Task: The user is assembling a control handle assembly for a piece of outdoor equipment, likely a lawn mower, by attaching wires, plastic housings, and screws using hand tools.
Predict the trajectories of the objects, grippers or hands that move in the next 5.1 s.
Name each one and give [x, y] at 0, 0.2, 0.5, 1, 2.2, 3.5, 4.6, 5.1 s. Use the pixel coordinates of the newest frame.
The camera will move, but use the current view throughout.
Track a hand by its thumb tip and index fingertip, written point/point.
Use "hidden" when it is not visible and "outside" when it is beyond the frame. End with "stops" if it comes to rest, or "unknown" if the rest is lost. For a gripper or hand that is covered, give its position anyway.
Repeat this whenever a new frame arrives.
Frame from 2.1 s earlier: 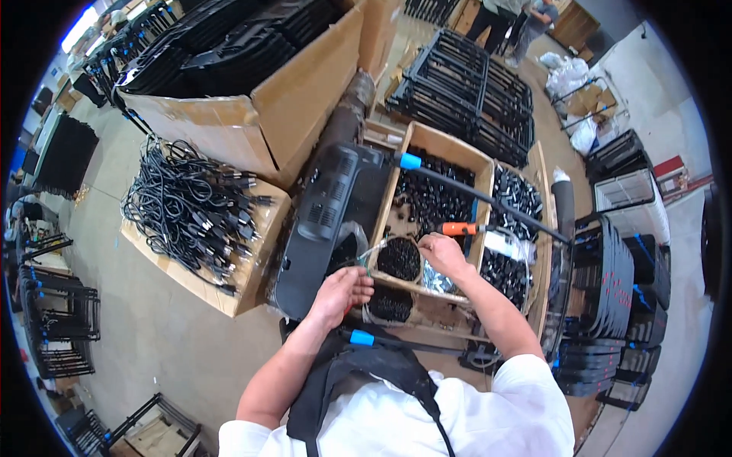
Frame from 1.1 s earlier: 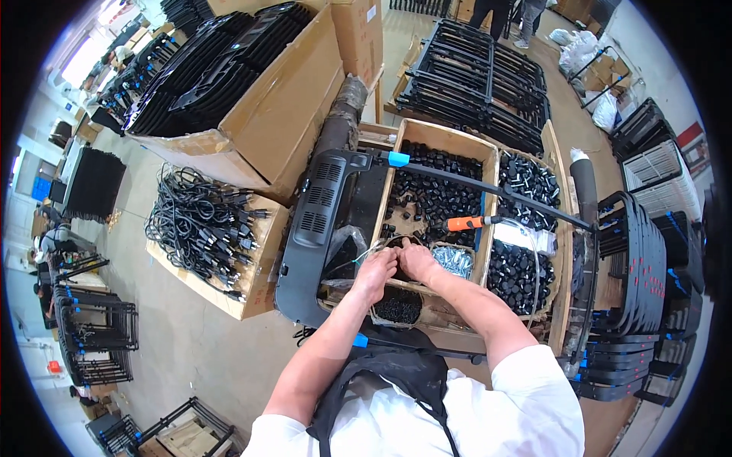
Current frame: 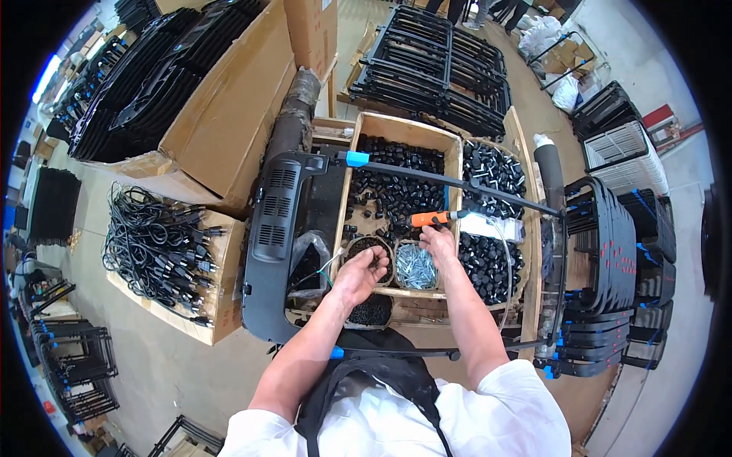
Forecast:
orange pneumatic screwdriver: [431, 218] [421, 215] [404, 204] [402, 214] [268, 219] [221, 173] [226, 215] [229, 200]
handful of small black screws: [373, 265] [368, 279] [362, 286] [347, 269] [297, 232] hidden [279, 231] hidden
left hand: [366, 250]/[376, 249] [367, 264]/[376, 262] [359, 270]/[370, 270] [341, 254]/[354, 254] [286, 217]/[297, 214] [279, 236]/[290, 231] [264, 217]/[276, 212] [292, 255]/[308, 257]
right hand: [420, 226]/[424, 223] [413, 212]/[421, 212] [388, 208]/[402, 200] [395, 215]/[408, 194] [303, 219]/[317, 186] [248, 177]/[252, 159] [264, 211]/[272, 180] [259, 197]/[266, 170]

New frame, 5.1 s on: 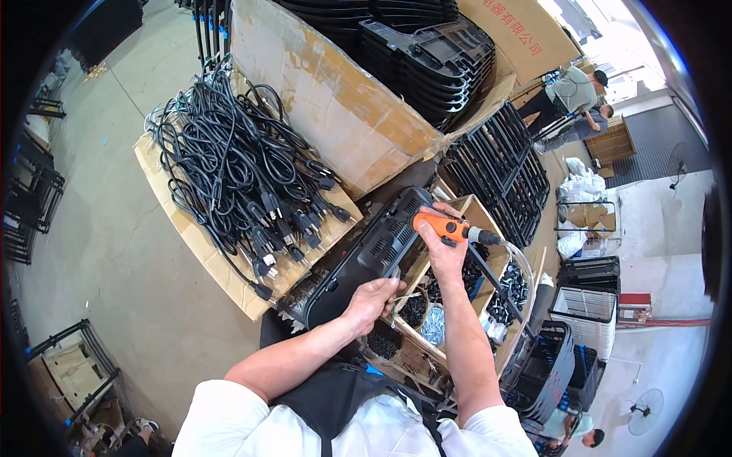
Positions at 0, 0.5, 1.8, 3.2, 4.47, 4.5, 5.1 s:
orange pneumatic screwdriver: [441, 227] [434, 205] [403, 301] [414, 327] [378, 317] stops
left hand: [394, 279]/[404, 288] [380, 291]/[385, 297] [357, 305]/[369, 305] [339, 299]/[350, 299] [332, 295]/[345, 291] [332, 295]/[345, 291] [352, 316]/[364, 315]
right hand: [422, 224]/[436, 207] [408, 208]/[417, 195] [379, 299]/[393, 273] [394, 328]/[409, 299] [359, 316]/[371, 289] stops

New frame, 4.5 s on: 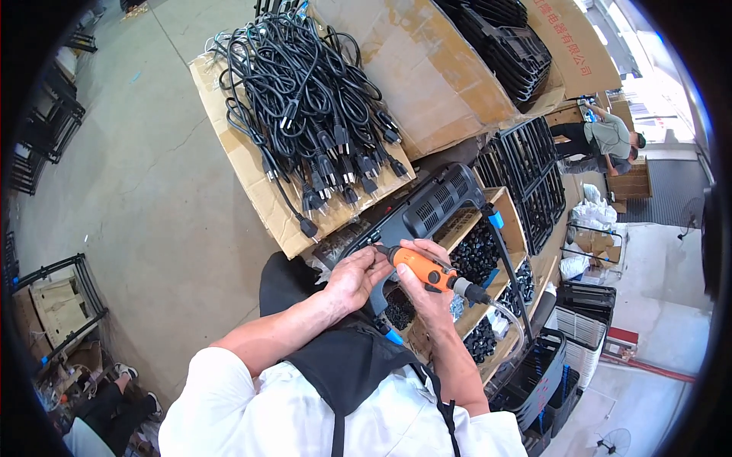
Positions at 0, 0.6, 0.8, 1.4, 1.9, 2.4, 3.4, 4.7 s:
orange pneumatic screwdriver: [423, 270] [421, 267] [495, 315] [420, 429] [400, 341] [416, 336] stops
black handle frame with plastic console: [406, 223] [406, 223] [406, 223] [406, 223] [395, 200] [393, 209] [400, 200] [220, 190]
left hand: [369, 250]/[381, 248] [383, 274]/[396, 275] [397, 272]/[407, 277] [437, 313]/[433, 311] [397, 336]/[375, 323] [401, 330]/[382, 319] [388, 322]/[387, 327] [149, 147]/[150, 137]
right hand: [402, 268]/[417, 243] [402, 269]/[418, 244] [478, 311]/[500, 293] [416, 422]/[415, 419] [399, 336]/[394, 331] [403, 381]/[396, 379] [534, 249]/[532, 256] [270, 311]/[271, 301]

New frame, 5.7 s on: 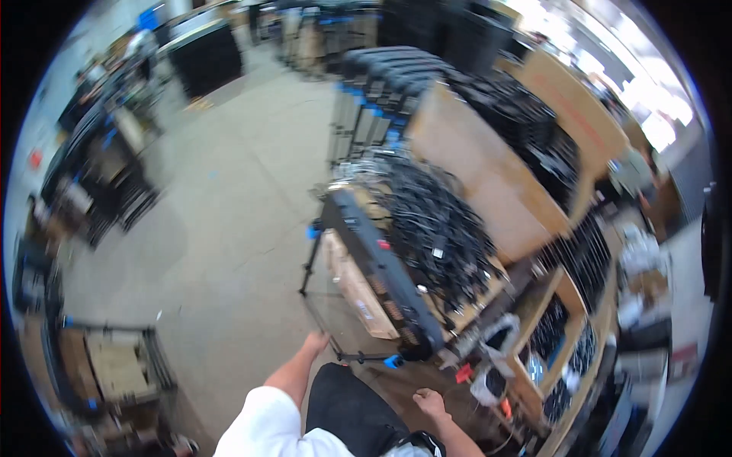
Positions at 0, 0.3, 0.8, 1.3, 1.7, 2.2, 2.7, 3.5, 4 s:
black U-shaped handle frame with red switch: hidden hidden outside outside hidden outside outside [533, 336] [521, 320]
left hand: [332, 336]/[327, 342] [326, 386]/[320, 389] [368, 381]/[359, 380] [465, 424]/[460, 418] outside outside outside [474, 336]/[468, 340] [456, 319]/[447, 315]
right hand: [415, 397]/[420, 393] [426, 426]/[427, 424] outside outside outside outside outside outside [551, 440]/[548, 439]

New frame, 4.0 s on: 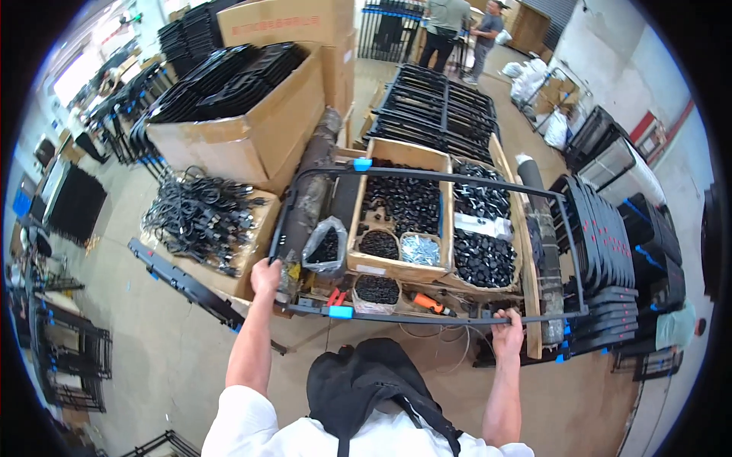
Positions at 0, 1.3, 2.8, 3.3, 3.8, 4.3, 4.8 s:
black handle frame with plastic console: [183, 283] [183, 283] [196, 249] [194, 250] [192, 251] [186, 252] [185, 253]
left hand: [282, 258]/[278, 260] [261, 383]/[264, 383] [230, 360]/[235, 361] [230, 369]/[236, 372] [223, 360]/[230, 362] [219, 357]/[225, 359] [216, 355]/[221, 358]
right hand: [514, 313]/[511, 313] [272, 318]/[262, 298] [201, 274]/[206, 246] [197, 274]/[202, 247] [194, 274]/[200, 249] [186, 274]/[194, 252] [185, 273]/[195, 251]

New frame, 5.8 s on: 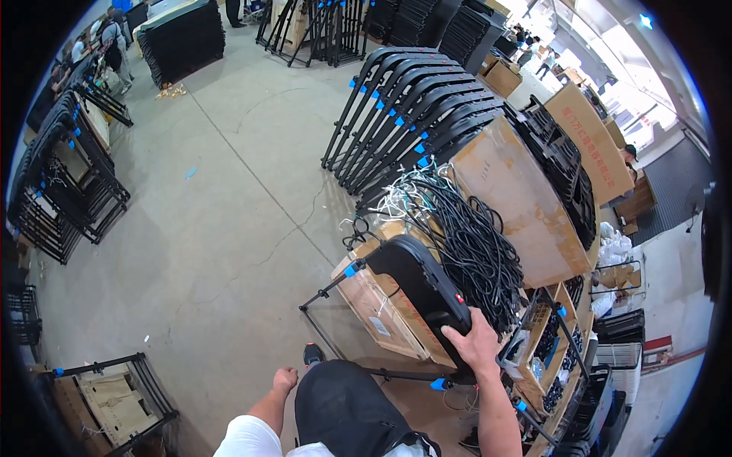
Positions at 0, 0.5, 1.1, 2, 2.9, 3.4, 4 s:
black handle frame with plastic console: [426, 288] [436, 316] [436, 316] [436, 316] hidden hidden hidden
black pistol-grip air tool: hidden hidden hidden [514, 429] outside outside [566, 455]
left hand: [294, 371]/[295, 371] [332, 380]/[329, 379] [464, 431]/[460, 428] [532, 429]/[527, 428] [567, 451]/[562, 452] [578, 452]/[573, 453] [575, 451]/[572, 452]
right hand: [447, 331]/[469, 311] [459, 427]/[460, 421] outside [512, 425]/[519, 428] outside [570, 455]/[566, 456] [568, 454]/[565, 455]

